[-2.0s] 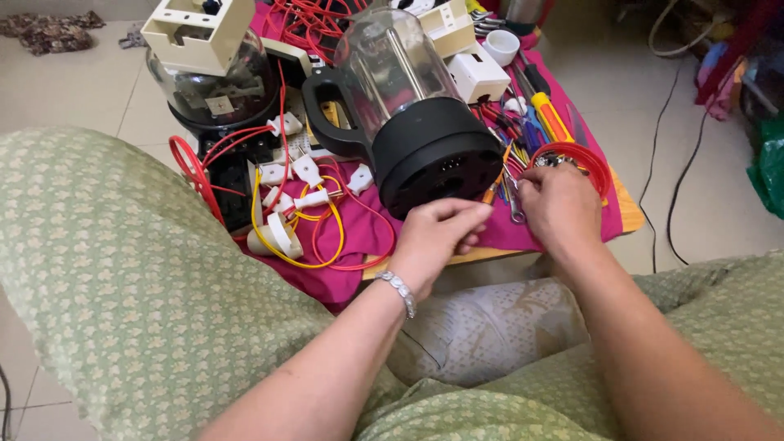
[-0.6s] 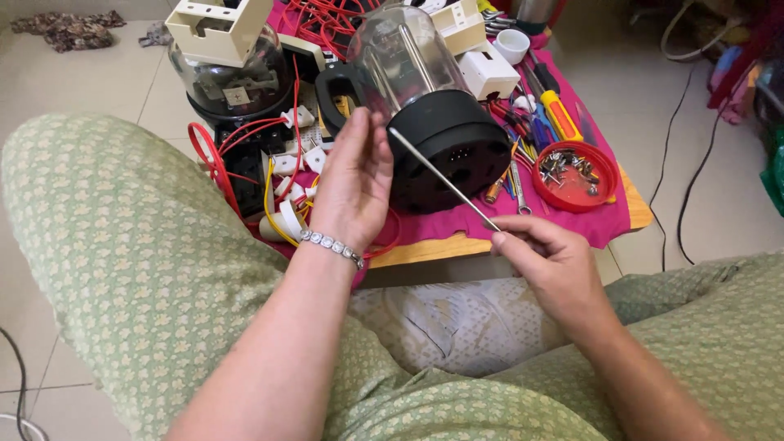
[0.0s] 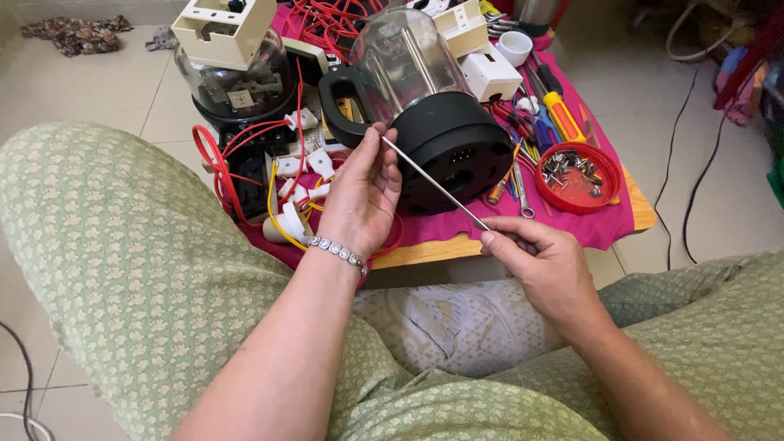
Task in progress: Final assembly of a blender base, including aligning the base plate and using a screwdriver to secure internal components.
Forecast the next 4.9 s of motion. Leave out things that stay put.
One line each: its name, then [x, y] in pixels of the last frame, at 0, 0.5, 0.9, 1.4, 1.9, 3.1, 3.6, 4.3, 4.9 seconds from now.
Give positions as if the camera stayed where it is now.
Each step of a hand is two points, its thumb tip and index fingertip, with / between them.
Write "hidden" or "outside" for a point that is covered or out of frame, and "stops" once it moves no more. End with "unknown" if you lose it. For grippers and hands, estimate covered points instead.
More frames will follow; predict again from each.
glass blender jar with black base and handle: [431, 111] [431, 111] [431, 111] [431, 111] [431, 111] [430, 108] [429, 87] [439, 80] [440, 81]
long screwdriver with red handle: [473, 218] [472, 222] [471, 228] [475, 230] [472, 224] [536, 200] [550, 202] [582, 172] [575, 170]
small metal screw: hidden hidden [389, 137] [392, 138] [389, 119] [486, 72] [498, 68] [511, 64] hidden
left hand: [369, 133]/[378, 128] [374, 135]/[381, 128] [376, 136]/[385, 131] [381, 136]/[391, 133] [388, 136]/[394, 133] [447, 181]/[429, 111] [433, 134]/[413, 50] [441, 114]/[418, 30] [442, 116]/[419, 31]
right hand: [487, 240]/[484, 222] [485, 238]/[479, 225] [492, 235]/[474, 228] [484, 241]/[477, 228] [490, 232]/[475, 221] [555, 211]/[538, 198] [572, 227]/[554, 215] [600, 184]/[586, 171] [588, 179]/[577, 168]

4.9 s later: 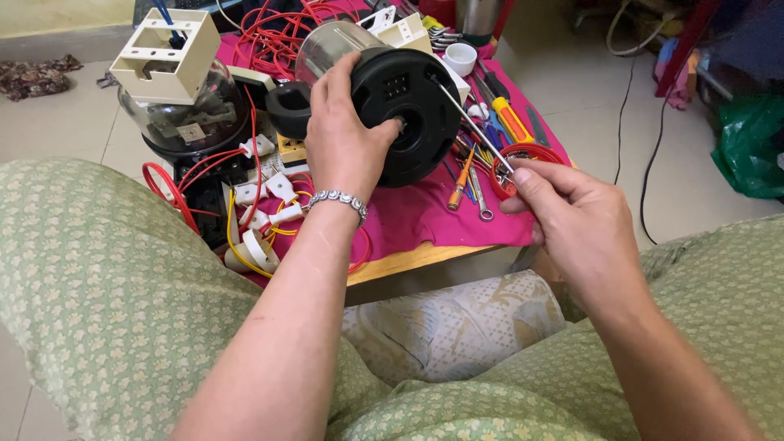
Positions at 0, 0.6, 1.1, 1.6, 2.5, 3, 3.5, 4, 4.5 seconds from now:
long screwdriver with red handle: [510, 169] [519, 180] [521, 179] [520, 183] [521, 194] [520, 202] [520, 175] stops
left hand: [387, 130]/[354, 54] [392, 138]/[361, 61] [392, 141]/[361, 66] [393, 144]/[365, 70] [393, 152]/[365, 78] [390, 149]/[361, 76] [389, 133]/[356, 58] stops
right hand: [521, 176]/[513, 167] [508, 200]/[512, 167] [533, 170]/[522, 178] [535, 178]/[526, 189] [524, 210]/[523, 202] [529, 221]/[522, 216] [527, 190]/[523, 168] stops

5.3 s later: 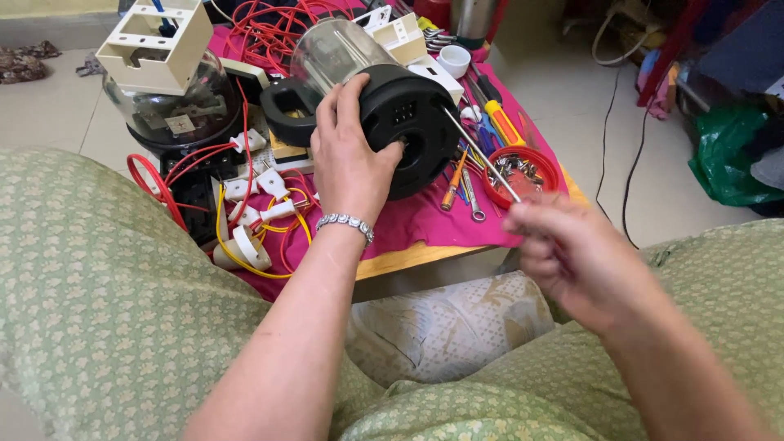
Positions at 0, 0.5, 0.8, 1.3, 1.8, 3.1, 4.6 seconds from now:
long screwdriver with red handle: [514, 197] [512, 206] [514, 207] [514, 206] [514, 212] [515, 219] [505, 227]
left hand: [391, 154]/[364, 78] [390, 159]/[364, 84] [390, 162]/[366, 88] [390, 164]/[367, 90] [391, 168]/[368, 94] [390, 174]/[366, 102] [390, 178]/[368, 107]
right hand: [520, 211]/[514, 216] [524, 212]/[516, 216] [525, 214]/[511, 210] [536, 209]/[513, 224] [531, 212]/[513, 219] [512, 235]/[509, 223] [513, 222]/[492, 228]

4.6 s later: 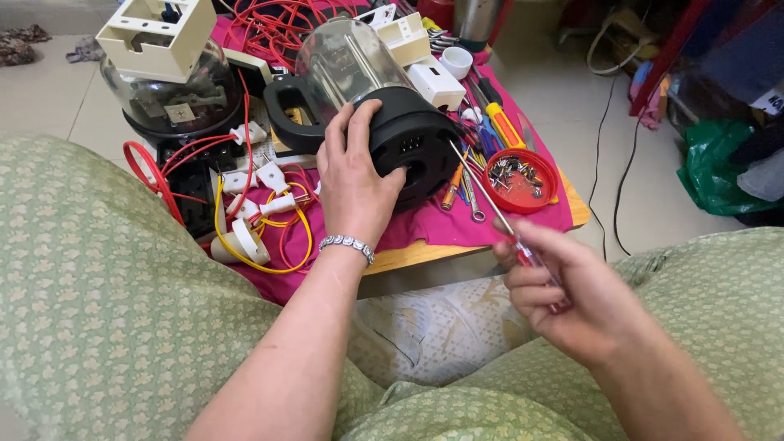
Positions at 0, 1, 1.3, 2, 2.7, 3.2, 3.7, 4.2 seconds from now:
long screwdriver with red handle: [510, 230] [509, 230] [513, 225] [512, 230] [511, 227] [498, 232] [485, 235] [463, 161]
left hand: [395, 177]/[377, 106] [392, 180]/[375, 110] [393, 181]/[376, 110] [391, 180]/[375, 108] [387, 181]/[376, 104] [386, 176]/[374, 101] [380, 168]/[360, 91] [378, 174]/[362, 96]
right hand: [519, 226]/[496, 231] [528, 225]/[494, 225] [517, 235]/[513, 218] [526, 227]/[508, 237] [520, 224]/[497, 218] [498, 242]/[471, 237] [466, 231]/[463, 276] [441, 143]/[445, 148]

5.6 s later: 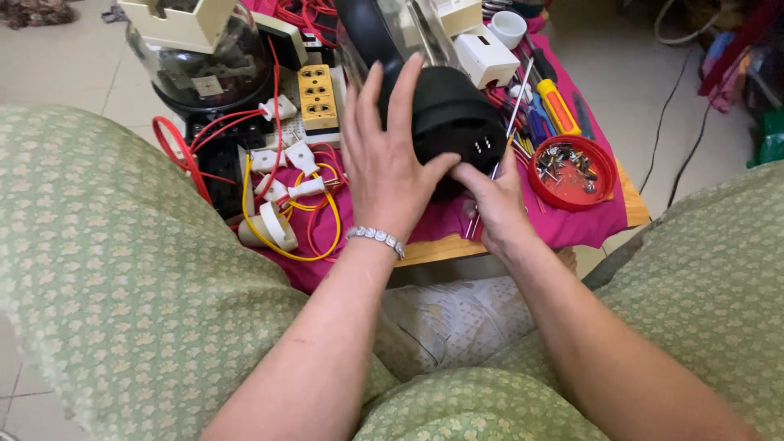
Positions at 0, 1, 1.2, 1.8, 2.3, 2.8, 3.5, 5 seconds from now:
long screwdriver with red handle: [500, 157] [625, 179] [641, 183] [633, 176] [593, 180] [601, 178] [550, 198] [553, 246]
left hand: [448, 163]/[412, 64] [477, 152]/[445, 91] [537, 181]/[538, 167] [516, 230]/[521, 219] [510, 228]/[515, 217] [510, 223]/[515, 214] [499, 166]/[496, 174] [470, 148]/[483, 146]
right hand: [459, 169]/[476, 144] [599, 189]/[600, 189] [617, 190]/[616, 195] [613, 185]/[612, 192] [565, 193]/[584, 203] [574, 189]/[587, 198] [535, 218]/[543, 182] [572, 267]/[550, 251]

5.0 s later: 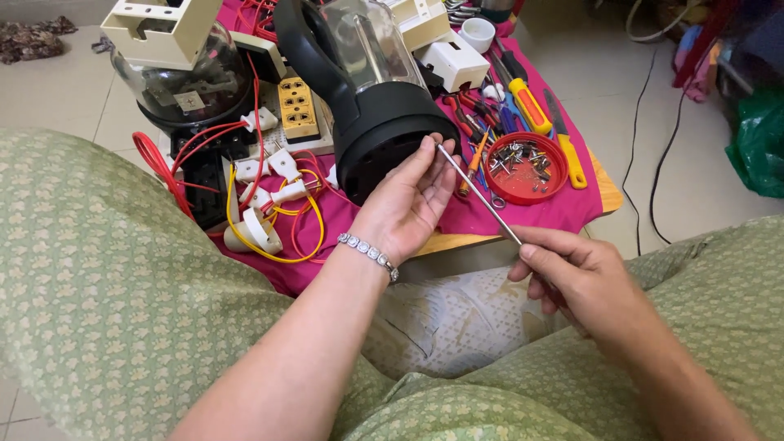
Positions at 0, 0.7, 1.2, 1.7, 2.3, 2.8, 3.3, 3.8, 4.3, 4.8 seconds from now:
glass blender jar with black base and handle: [380, 98] [380, 98] [390, 99] [390, 97] [386, 59] [395, 61] [398, 63] [400, 65] stops
long screwdriver with red handle: [511, 233] [514, 240] [526, 233] [514, 237] [509, 177] [506, 140] [513, 125] [517, 115] [525, 105] [526, 103]
small metal screw: [436, 142] [449, 128] [487, 106] [477, 116] [460, 35] [437, 22] [445, 15] hidden hidden hidden
left hand: [424, 144]/[439, 141] [431, 142]/[453, 145] [426, 183]/[349, 109] [398, 170]/[341, 110] [395, 92]/[331, 38] [405, 93]/[341, 37] [406, 95]/[341, 39] [408, 97]/[343, 39] [409, 98]/[346, 40] [409, 106]/[347, 45]
right hand: [529, 252]/[510, 238] [526, 252]/[506, 233] [523, 251]/[513, 222] [512, 254]/[501, 224] [506, 211]/[506, 163] [506, 164]/[494, 131] [517, 147]/[502, 118] [525, 126]/[508, 107] [537, 118]/[511, 101] [538, 113]/[514, 100]

